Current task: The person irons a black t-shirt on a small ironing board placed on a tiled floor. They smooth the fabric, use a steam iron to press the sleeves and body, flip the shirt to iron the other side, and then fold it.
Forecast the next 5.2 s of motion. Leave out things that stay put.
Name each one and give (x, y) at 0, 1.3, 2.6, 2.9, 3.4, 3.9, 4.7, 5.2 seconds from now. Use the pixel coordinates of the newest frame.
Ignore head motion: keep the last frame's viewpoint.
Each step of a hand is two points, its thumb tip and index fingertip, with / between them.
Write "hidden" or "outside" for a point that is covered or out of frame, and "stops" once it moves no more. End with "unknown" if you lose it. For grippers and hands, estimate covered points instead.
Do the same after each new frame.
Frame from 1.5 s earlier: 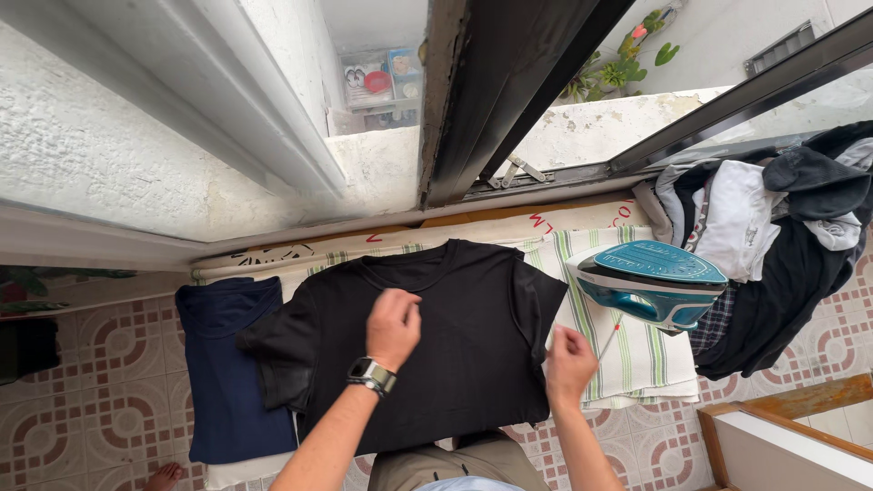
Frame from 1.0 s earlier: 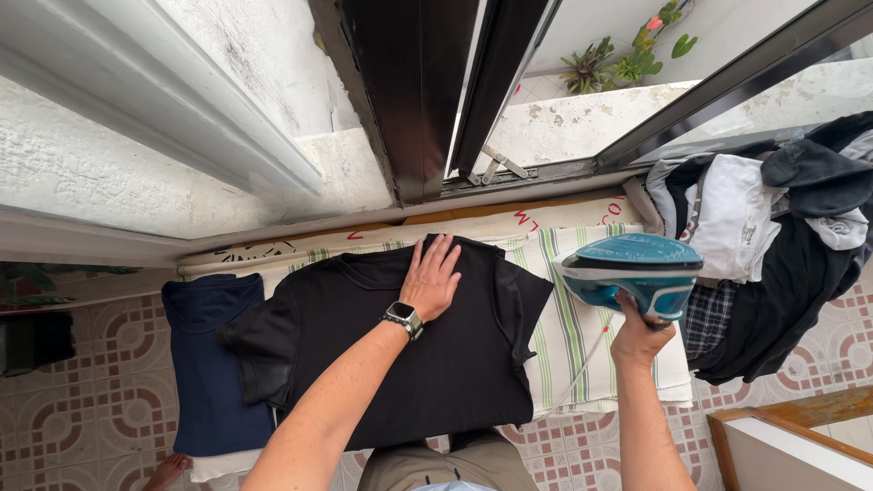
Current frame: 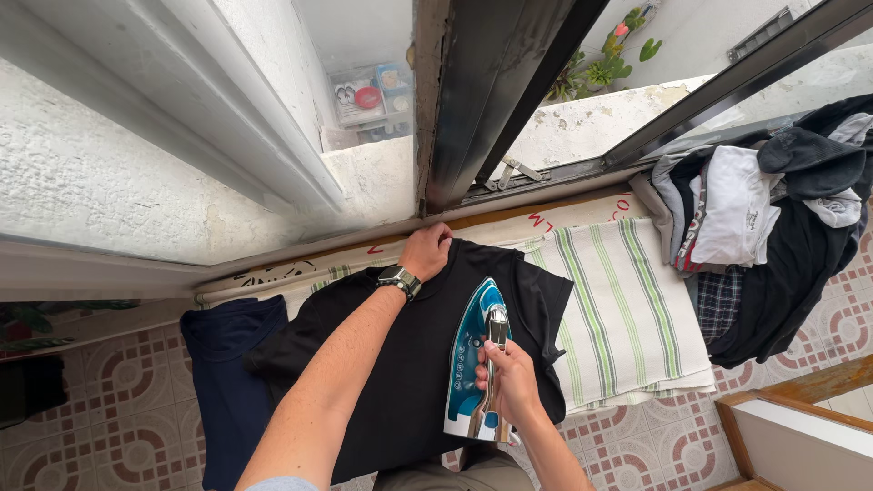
teal and white steam iron: (480, 363) (474, 315) (429, 380) (360, 390) (336, 366) (347, 377) (469, 313) (489, 328)
black t-shirt: (416, 355) (412, 341) (388, 363) (416, 357) stops
left hand: (448, 240)/(448, 237) (443, 230)/(442, 228) (298, 304)/(293, 294) (305, 321)/(294, 316) (298, 315)/(292, 316) (291, 311)/(291, 314) stops
right hand: (487, 340)/(485, 343) (473, 297)/(469, 299) (430, 370)/(433, 376) (356, 378)/(366, 388) (330, 348)/(337, 356) (336, 365)/(345, 374) (474, 285)/(469, 286) (502, 302)/(499, 309)

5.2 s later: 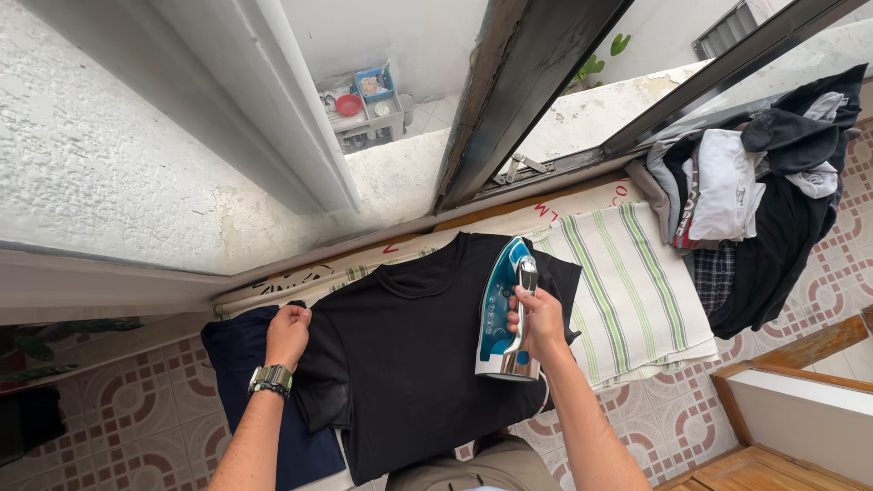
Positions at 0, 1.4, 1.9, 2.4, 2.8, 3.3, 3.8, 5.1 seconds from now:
teal and white steam iron: (509, 311) (480, 370) (506, 295) (488, 320) (441, 374) (368, 341) (367, 364) (450, 373)
left hand: (308, 310)/(305, 314) (291, 334)/(286, 339) (292, 332)/(286, 335) (303, 320)/(289, 319) (291, 324)/(283, 330) (296, 339)/(275, 326) (292, 342)/(272, 326) (290, 344)/(278, 324)
right hand: (518, 286)/(516, 293) (481, 353)/(483, 363) (514, 267)/(513, 273) (493, 297)/(489, 301) (435, 362)/(444, 369) (350, 333)/(360, 339) (349, 353)/(362, 361) (441, 363)/(450, 373)

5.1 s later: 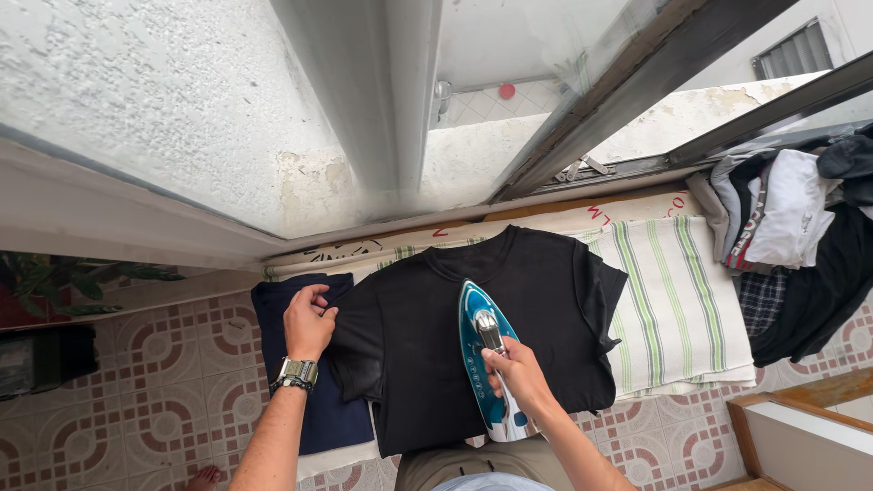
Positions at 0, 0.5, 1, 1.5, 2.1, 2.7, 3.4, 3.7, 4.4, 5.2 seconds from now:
teal and white steam iron: (492, 361) (540, 292) (549, 323) (431, 328) (529, 372) (556, 304) (503, 378) (433, 333) (533, 370) (560, 312)
left hand: (335, 310)/(326, 289) (336, 310)/(327, 293) (334, 310)/(315, 304) (318, 321)/(308, 322) (318, 315)/(308, 317) (317, 313)/(308, 317) (313, 316)/(305, 320) (313, 314)/(306, 318) (319, 310)/(310, 313) (319, 309)/(313, 312)
right hand: (484, 350)/(492, 361) (545, 270)/(544, 276) (556, 305)/(551, 307) (415, 314)/(427, 324) (527, 353)/(531, 364) (565, 276)/(565, 286) (499, 362)/(507, 371) (417, 316)/(429, 328) (534, 355)/(538, 364) (572, 288)/(572, 297)

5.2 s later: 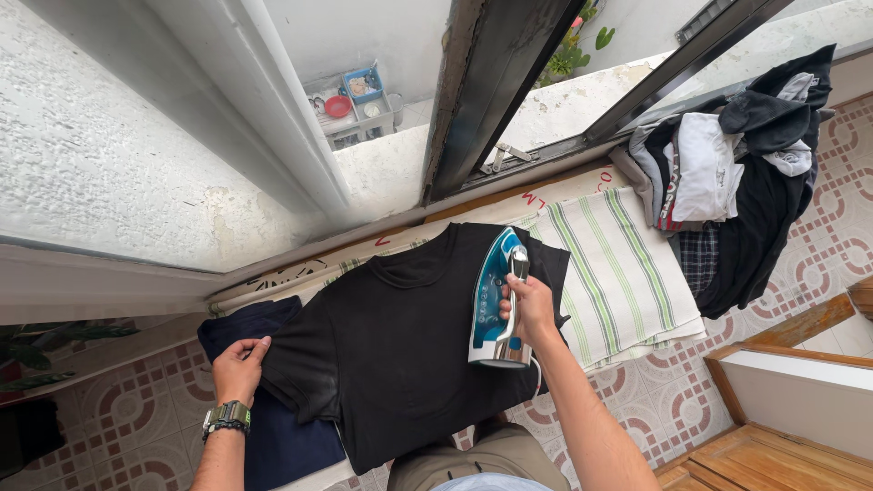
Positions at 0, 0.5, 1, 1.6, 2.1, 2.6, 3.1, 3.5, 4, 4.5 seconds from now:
teal and white steam iron: (501, 300) (456, 351) (346, 350) (437, 366) (472, 281) (495, 297) (403, 361) (442, 381) (492, 317) (531, 317)
black t-shirt: (416, 341) (415, 347) (417, 348) (407, 343) (410, 341) (414, 344) (433, 347) (417, 348) (416, 351) (424, 348)
left hand: (267, 340)/(263, 345) (264, 344)/(262, 350) (255, 347)/(256, 354) (260, 347)/(261, 353) (259, 345)/(261, 351) (261, 346)/(260, 353) (319, 455)/(323, 469) (393, 470)/(372, 464) (386, 477)/(379, 469) (397, 466)/(385, 450)
right hand: (508, 275)/(509, 284) (461, 334)/(466, 340) (334, 333)/(346, 338) (435, 353)/(444, 364) (471, 256)/(475, 264) (502, 273)/(500, 277) (394, 350)/(408, 358) (434, 366)/(443, 374) (491, 289)/(491, 296) (535, 311)/(535, 307)

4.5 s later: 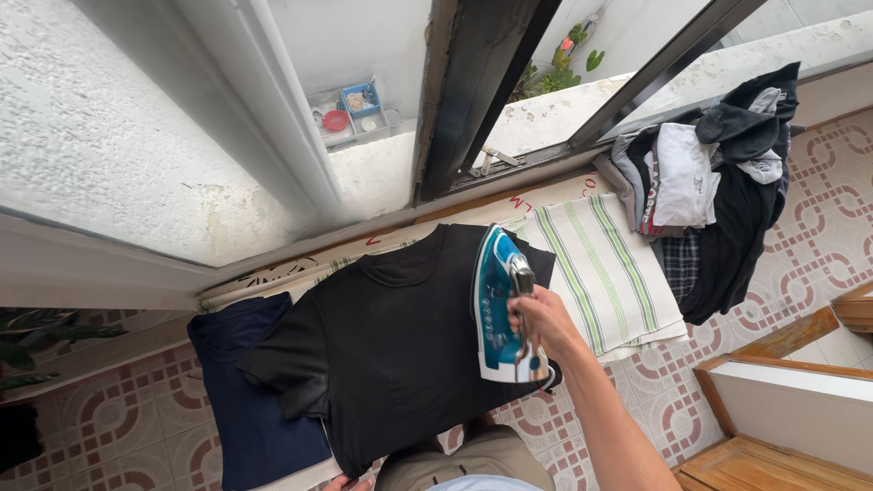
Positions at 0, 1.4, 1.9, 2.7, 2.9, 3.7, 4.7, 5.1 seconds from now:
teal and white steam iron: (506, 307) (629, 243) stops
black t-shirt: (406, 341) (426, 343) (426, 356) (436, 378) (436, 381) (423, 354) (427, 325) (421, 324)
left hand: (383, 463)/(372, 448) (361, 465)/(346, 476) (344, 482)/(349, 482) (376, 484)/(375, 479) (369, 484)/(373, 480) (350, 417)/(341, 418) (330, 393)/(322, 378) (335, 384)/(326, 367)
right hand: (513, 303)/(514, 300) (534, 342)/(549, 352) (563, 347)/(560, 341) (556, 390)/(555, 393) (568, 371)/(558, 376) (511, 378)/(517, 368) (548, 326)/(550, 311) (524, 308)/(526, 291)

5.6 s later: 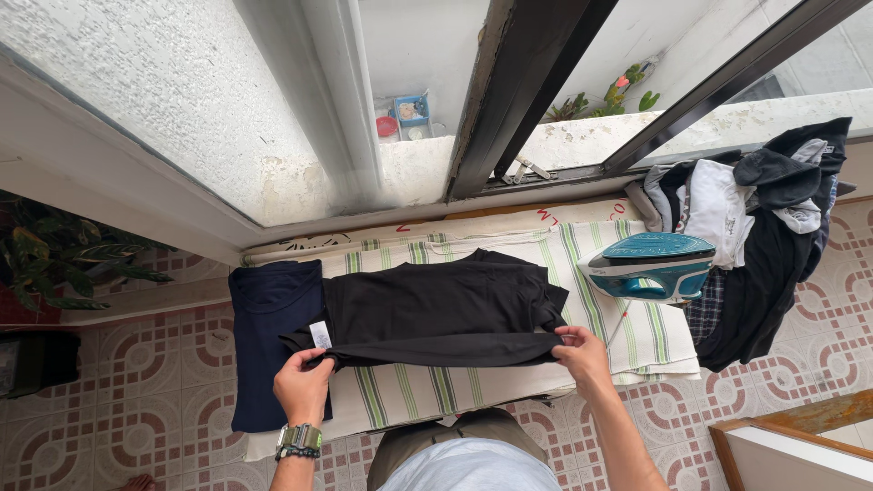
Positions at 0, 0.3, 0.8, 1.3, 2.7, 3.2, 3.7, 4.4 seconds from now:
black t-shirt: (439, 311) (435, 326) (435, 335) (429, 355) (434, 337) outside outside (459, 359)
left hand: (329, 357)/(321, 350) (300, 376)/(294, 377) (288, 402)/(284, 395) (245, 428)/(242, 416) (235, 368)/(232, 358) outside outside (300, 297)/(294, 300)
right hand: (555, 348)/(557, 331) (576, 390)/(570, 389) (587, 396)/(584, 385) (650, 406)/(646, 398) (547, 368)/(548, 365) unknown

